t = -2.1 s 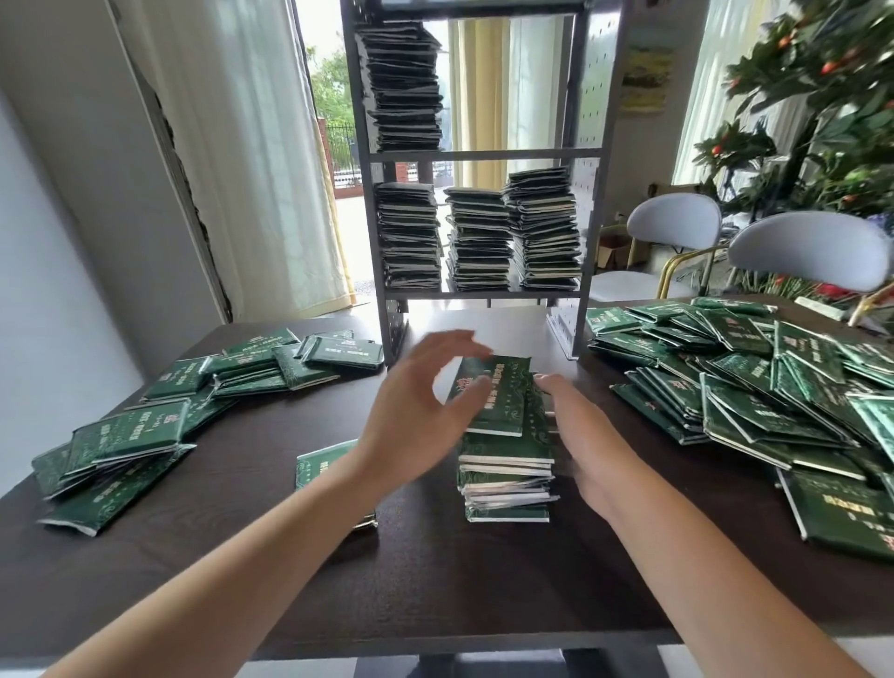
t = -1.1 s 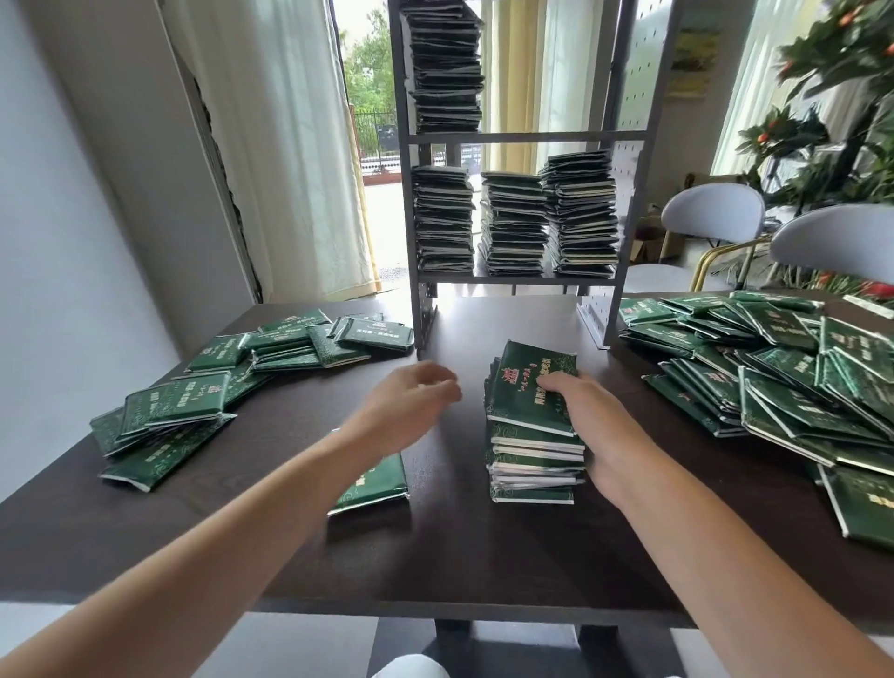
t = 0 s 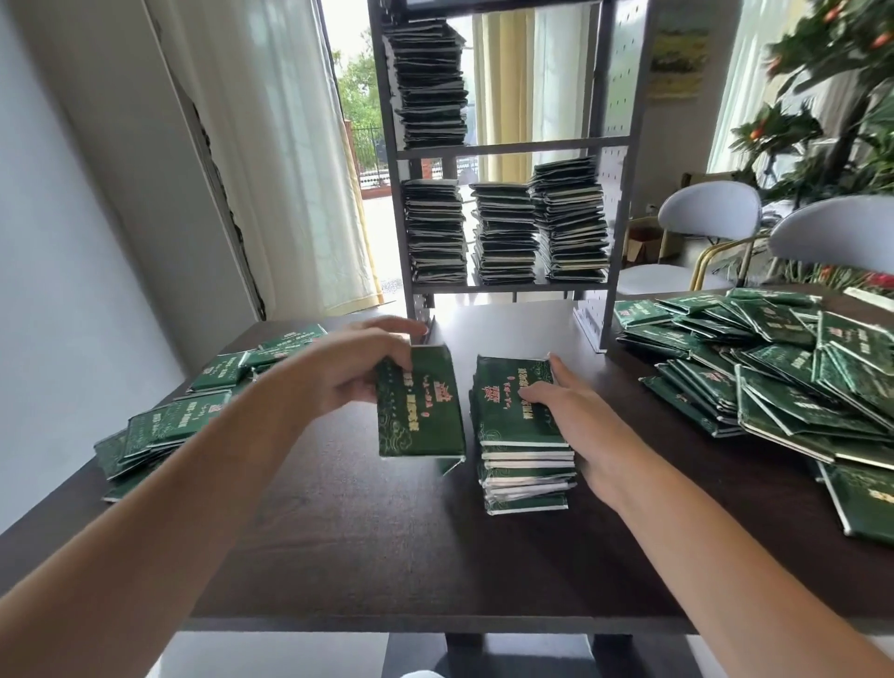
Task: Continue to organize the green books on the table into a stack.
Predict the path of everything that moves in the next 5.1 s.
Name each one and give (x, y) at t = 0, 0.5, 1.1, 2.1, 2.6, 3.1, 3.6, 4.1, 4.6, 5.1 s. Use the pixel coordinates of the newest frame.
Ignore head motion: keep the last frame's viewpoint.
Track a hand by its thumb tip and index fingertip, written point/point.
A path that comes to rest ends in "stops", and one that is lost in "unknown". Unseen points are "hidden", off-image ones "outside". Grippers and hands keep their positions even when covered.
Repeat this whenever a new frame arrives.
tall stack of green books: (522, 445) (522, 445) (522, 445) (522, 445) (429, 450) (388, 451) stops
green book: (419, 401) (501, 397) (489, 359) (500, 394) (427, 399) (377, 405) (374, 408) (374, 408) (374, 408) hidden
green book: (189, 418) (189, 418) (189, 418) (189, 418) (189, 418) (189, 418) (180, 414) (292, 377) (380, 366) (385, 390)
left hand: (411, 370)/(431, 339) (491, 381)/(490, 368) (454, 367)/(456, 351) (500, 364)/(483, 382) (437, 386)/(455, 408) (380, 373)/(391, 386) (240, 436)/(222, 403) (273, 394)/(280, 367) (341, 374)/(346, 366) (367, 363)/(332, 351)
right hand: (511, 382)/(541, 343) (515, 383)/(531, 341) (537, 375)/(508, 376) (539, 377)/(508, 388) (473, 388)/(445, 404) (408, 389)/(405, 397) (404, 390)/(405, 391) (397, 389)/(397, 393) (434, 381)/(405, 404) (412, 398)/(393, 404)

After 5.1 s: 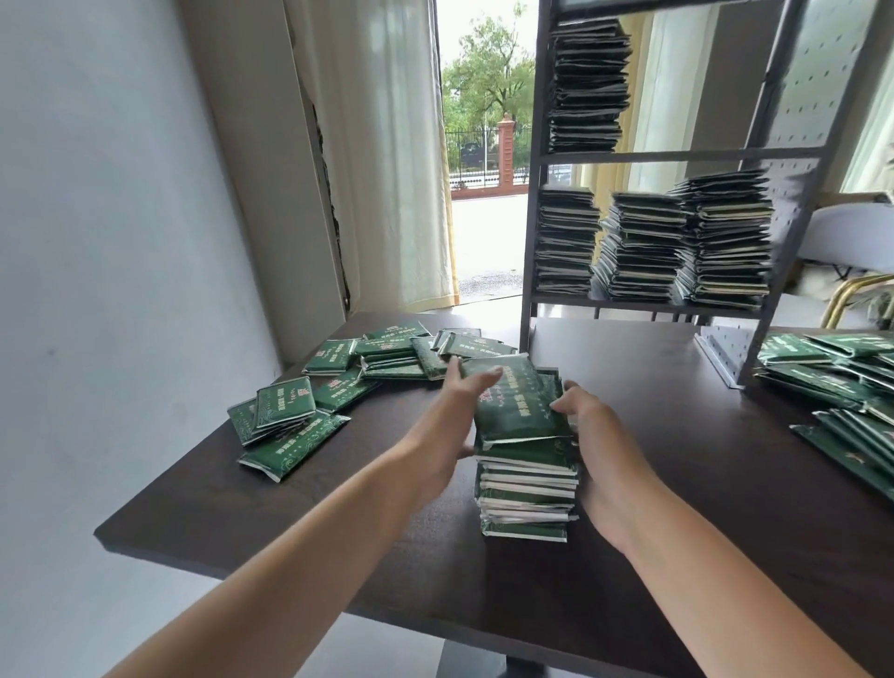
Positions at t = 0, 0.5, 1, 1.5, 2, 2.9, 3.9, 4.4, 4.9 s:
green book: (295, 446) (295, 446) (277, 453) (345, 440) (383, 415) (472, 355) (510, 407) (503, 406) (477, 407)
left hand: (503, 369)/(459, 352) (517, 398)/(486, 361) (401, 406)/(395, 399) (383, 451)/(392, 434) (420, 442)/(465, 406) (457, 351)/(456, 323) (528, 376)/(545, 377) (519, 395)/(540, 375) (496, 366)/(468, 370)
right hand: (545, 412)/(524, 415) (519, 400)/(525, 377) (517, 405)/(521, 382) (516, 408)/(517, 392) (517, 407)/(517, 391) (523, 403)/(525, 386) (539, 401)/(526, 396) (541, 399)/(545, 386) (534, 401)/(527, 394)

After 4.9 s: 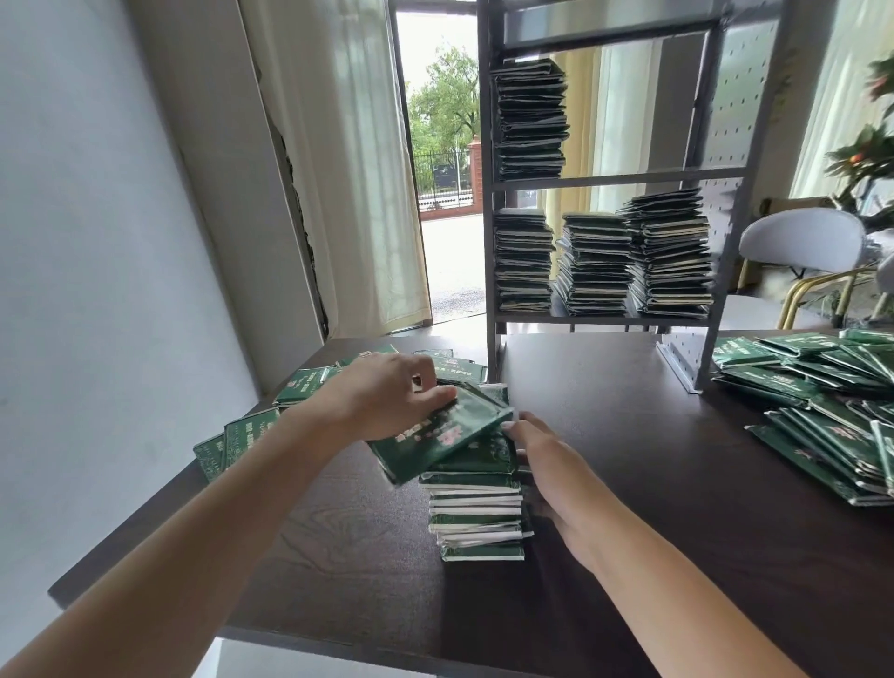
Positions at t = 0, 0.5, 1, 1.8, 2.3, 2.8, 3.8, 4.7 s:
tall stack of green books: (475, 500) (475, 500) (463, 484) (461, 483) (461, 483) (461, 483) (461, 483) (462, 470)
green book: (440, 433) (458, 421) (457, 421) (460, 423) (460, 423) (460, 423) hidden hidden
green book: (251, 433) (251, 433) (251, 433) (245, 439) (305, 452) (383, 447) (447, 396) (471, 405)
left hand: (457, 391)/(432, 396) (463, 399)/(449, 362) (473, 419)/(428, 375) (319, 437)/(305, 414) (329, 471)/(312, 455) (366, 448)/(371, 434) (414, 377)/(423, 370) (452, 417)/(460, 441)
right hand: (496, 423)/(493, 414) (500, 394)/(475, 412) (483, 385)/(471, 410) (461, 418)/(461, 427) (469, 423)/(462, 431) (469, 420)/(461, 425) (508, 386)/(497, 398) (495, 412)/(494, 439)

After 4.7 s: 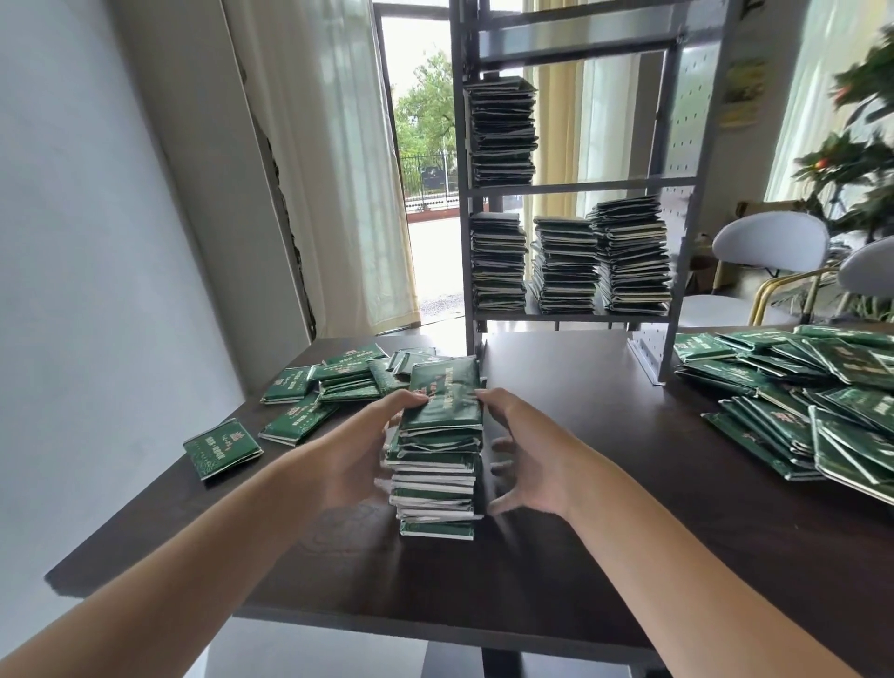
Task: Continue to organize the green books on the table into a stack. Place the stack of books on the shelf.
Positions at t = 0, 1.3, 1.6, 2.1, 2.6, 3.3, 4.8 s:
tall stack of green books: (437, 454) (564, 200) (600, 127) (611, 120) (601, 129) (605, 132) (590, 128)
left hand: (429, 407)/(437, 430) (555, 129)/(572, 186) (605, 49)/(601, 119) (609, 52)/(620, 87) (578, 82)/(599, 97) (588, 59)/(568, 81) (580, 110)/(554, 75)
right hand: (467, 401)/(467, 426) (612, 135)/(592, 182) (646, 49)/(621, 108) (642, 61)/(615, 103) (616, 74)/(596, 100) (635, 46)/(608, 82) (622, 66)/(603, 89)

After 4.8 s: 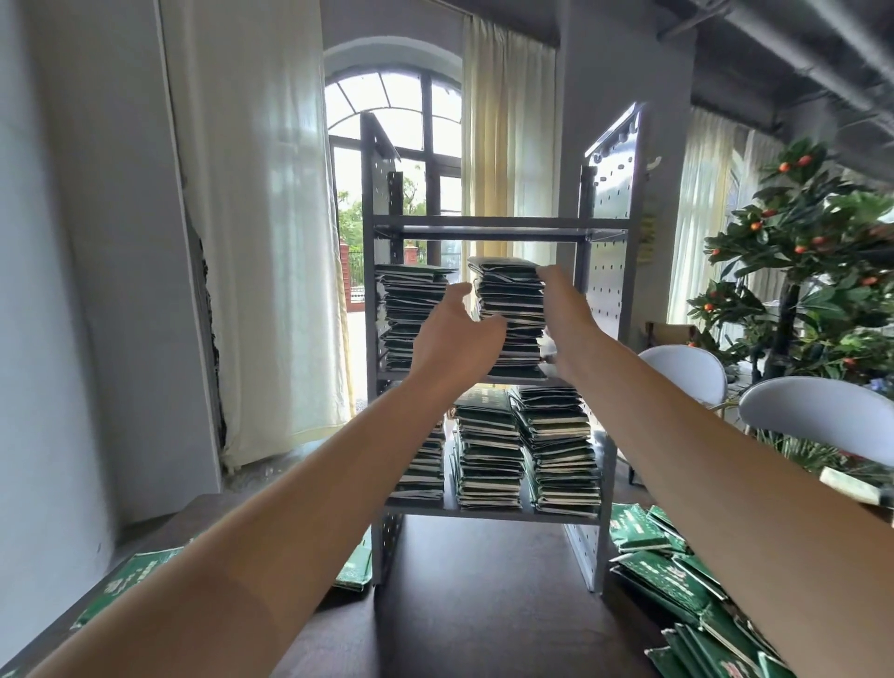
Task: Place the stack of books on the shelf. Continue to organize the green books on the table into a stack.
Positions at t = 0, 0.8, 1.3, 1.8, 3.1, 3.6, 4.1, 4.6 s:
green book: (356, 565) (356, 565) (356, 565) (356, 565) outside outside outside (413, 639)
green book: (284, 602) (284, 602) (284, 602) (270, 573) outside outside outside (384, 597)
left hand: (493, 319)/(468, 275) (450, 360)/(461, 357) (307, 564)/(313, 548) (309, 600)/(320, 544) outside outside/(343, 631) outside (369, 647)/(365, 612)
right hand: (535, 277)/(517, 297) (504, 373)/(495, 378) (350, 595)/(344, 593) (339, 669)/(346, 643) outside/(401, 651) outside/(441, 670) outside/(462, 640) outside/(421, 621)

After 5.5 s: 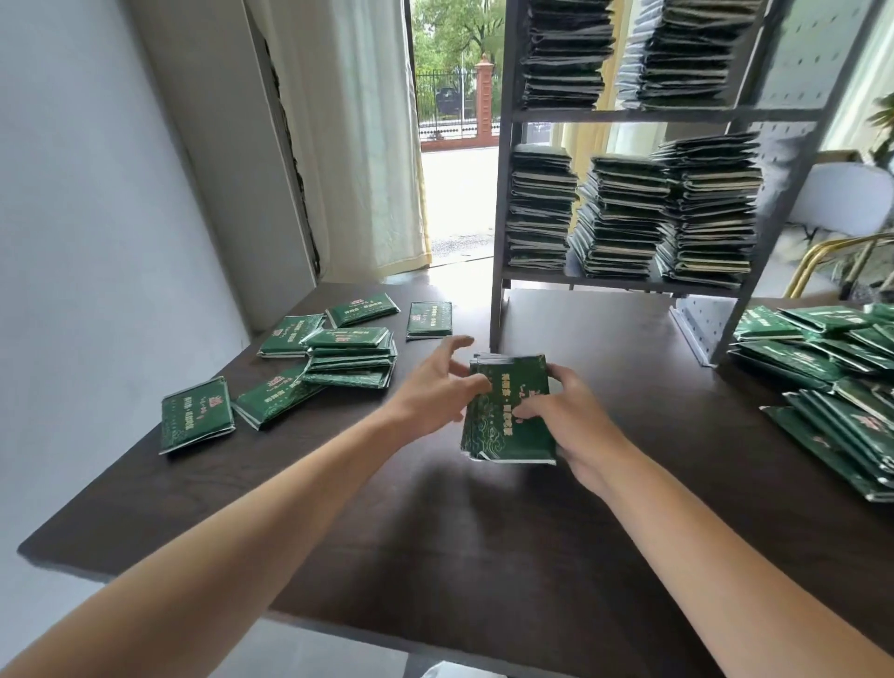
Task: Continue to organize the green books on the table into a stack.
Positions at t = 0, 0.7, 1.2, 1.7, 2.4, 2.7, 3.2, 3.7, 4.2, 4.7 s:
green book: (511, 408) (505, 416) (551, 414) (584, 416) (604, 437) hidden hidden hidden hidden hidden
small pile of green books: (351, 366) (372, 370) (463, 421) (438, 425) stops
green book: (348, 338) (367, 342) (458, 380) (499, 391) (580, 402) (587, 405) (588, 416) (597, 421) (607, 452) hidden
green book: hidden hidden hidden hidden (492, 389) (492, 389) (492, 389) (495, 387) (611, 406) (601, 399)
green book: (278, 396) (278, 396) (354, 418) (368, 413) stops
left hand: (490, 383)/(479, 347) (413, 386)/(398, 351) (476, 463)/(487, 410) (530, 418)/(524, 380) (586, 407)/(605, 403) (568, 396)/(562, 361) (557, 398)/(551, 346) (537, 394)/(539, 386) (599, 421)/(614, 421) (581, 407)/(572, 351)
right hand: (517, 418)/(527, 370) (504, 419)/(523, 382) (561, 414)/(577, 376) (596, 405)/(611, 374) (609, 391)/(610, 380) (606, 401)/(625, 372) (608, 408)/(636, 356) (622, 403)/(640, 369) (629, 389)/(626, 379) (617, 394)/(643, 356)

